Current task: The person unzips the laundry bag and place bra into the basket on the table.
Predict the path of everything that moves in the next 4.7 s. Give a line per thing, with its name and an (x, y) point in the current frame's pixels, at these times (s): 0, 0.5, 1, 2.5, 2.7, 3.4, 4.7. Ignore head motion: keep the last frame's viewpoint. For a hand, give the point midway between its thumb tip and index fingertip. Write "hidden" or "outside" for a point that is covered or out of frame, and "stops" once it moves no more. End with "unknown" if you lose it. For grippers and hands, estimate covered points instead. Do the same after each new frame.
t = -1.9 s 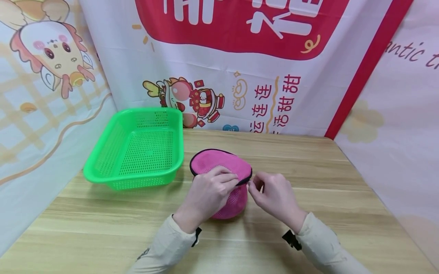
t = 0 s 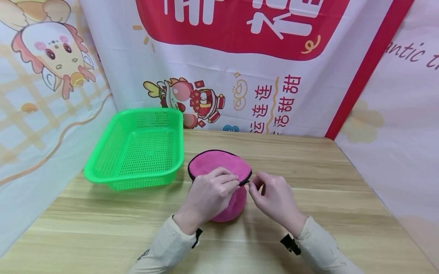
right hand: (248, 186) (242, 190) (242, 189) (243, 187) (238, 186) stops

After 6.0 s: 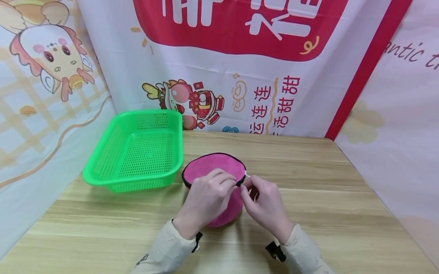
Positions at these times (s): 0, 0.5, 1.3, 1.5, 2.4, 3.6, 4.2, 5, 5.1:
left hand: (233, 184) (233, 184) (215, 178) (200, 178) (196, 182) (201, 182) stops
right hand: (239, 189) (244, 187) (254, 188) (259, 188) (225, 186) (214, 189) (210, 193) (215, 179) (217, 175)

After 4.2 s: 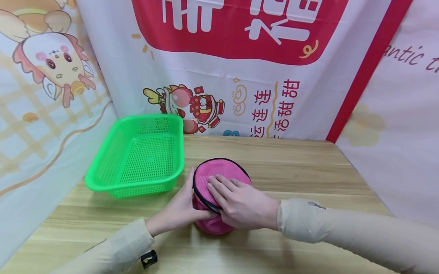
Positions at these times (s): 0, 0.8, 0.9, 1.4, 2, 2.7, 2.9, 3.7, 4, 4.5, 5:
left hand: (202, 187) (200, 185) (200, 185) (202, 179) (205, 178) (211, 178) (208, 178) stops
right hand: (211, 198) (216, 183) (218, 180) (226, 176) (239, 175) (247, 171) (254, 164) (279, 167) (284, 174) (285, 184) (285, 189)

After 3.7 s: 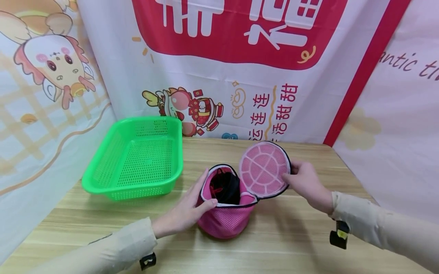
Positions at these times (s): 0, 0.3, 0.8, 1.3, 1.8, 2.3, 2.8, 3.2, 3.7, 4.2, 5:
right hand: (277, 169) (282, 176) (283, 187) (283, 191) (286, 188) (279, 186) (262, 184) (250, 197) (246, 207) (244, 207) (244, 203)

